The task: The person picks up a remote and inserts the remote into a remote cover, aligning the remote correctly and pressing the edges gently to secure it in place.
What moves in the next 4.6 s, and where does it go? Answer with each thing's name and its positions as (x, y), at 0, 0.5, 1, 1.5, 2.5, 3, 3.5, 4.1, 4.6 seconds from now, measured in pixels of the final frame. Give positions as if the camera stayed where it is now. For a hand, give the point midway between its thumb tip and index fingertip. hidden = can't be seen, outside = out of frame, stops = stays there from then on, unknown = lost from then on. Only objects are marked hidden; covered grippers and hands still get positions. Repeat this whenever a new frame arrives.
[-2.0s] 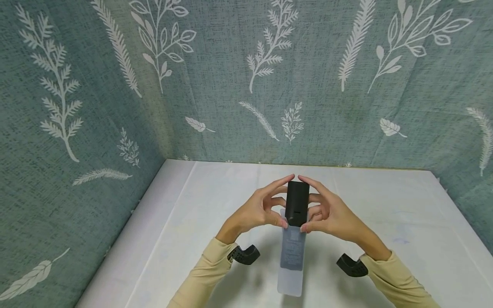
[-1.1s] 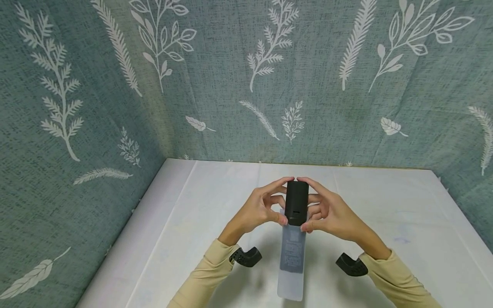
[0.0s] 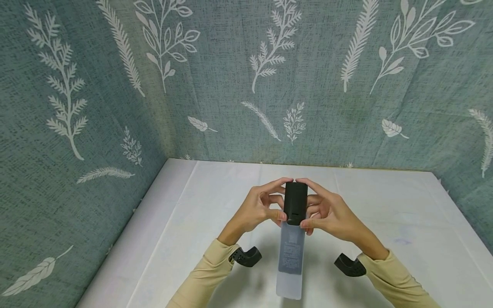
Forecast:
translucent silicone remote cover: (291, 254) (291, 252) (293, 251) (301, 254) (304, 247) (305, 251) (305, 253) (302, 246) (302, 242)
left hand: (284, 197) (284, 196) (284, 197) (283, 202) (288, 197) (292, 196) (297, 195) (292, 190) (294, 190)
right hand: (293, 200) (293, 201) (298, 218) (304, 219) (299, 210) (299, 211) (299, 206) (298, 206) (301, 195)

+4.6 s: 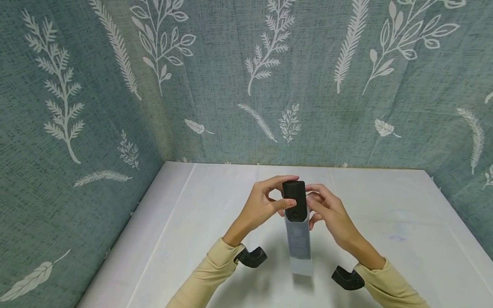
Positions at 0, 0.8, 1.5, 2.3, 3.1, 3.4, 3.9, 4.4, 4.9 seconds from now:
black remote control: (297, 222) (305, 220) (302, 231) (301, 229) (291, 229) (290, 231) (288, 233) (289, 236) (291, 231)
translucent silicone remote cover: (299, 240) (303, 247) (303, 263) (302, 256) (287, 253) (287, 256) (284, 257) (285, 259) (288, 253)
left hand: (290, 189) (287, 210) (285, 215) (285, 212) (282, 190) (284, 193) stops
right hand: (297, 194) (305, 184) (298, 195) (296, 193) (297, 219) (297, 222) (294, 221) (296, 217) (298, 218)

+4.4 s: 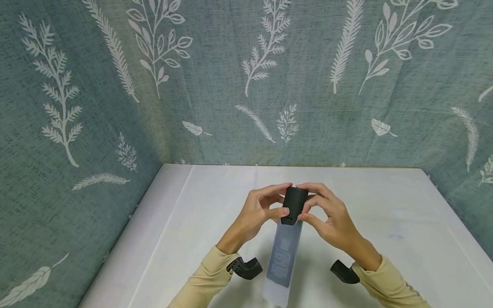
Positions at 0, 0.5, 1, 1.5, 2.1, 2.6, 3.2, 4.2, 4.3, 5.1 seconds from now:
black remote control: (287, 235) (289, 230) (292, 233) (295, 238) (294, 243) (297, 240) (302, 236) (300, 225) (300, 225) (300, 235)
translucent silicone remote cover: (283, 258) (287, 252) (287, 259) (290, 264) (292, 266) (294, 261) (302, 253) (300, 236) (299, 236) (299, 246)
left hand: (283, 197) (281, 193) (279, 214) (282, 218) (282, 216) (284, 212) (296, 216) (292, 209) (292, 209) (286, 207)
right hand: (294, 216) (296, 217) (299, 218) (303, 218) (301, 221) (302, 218) (299, 216) (298, 201) (300, 202) (305, 211)

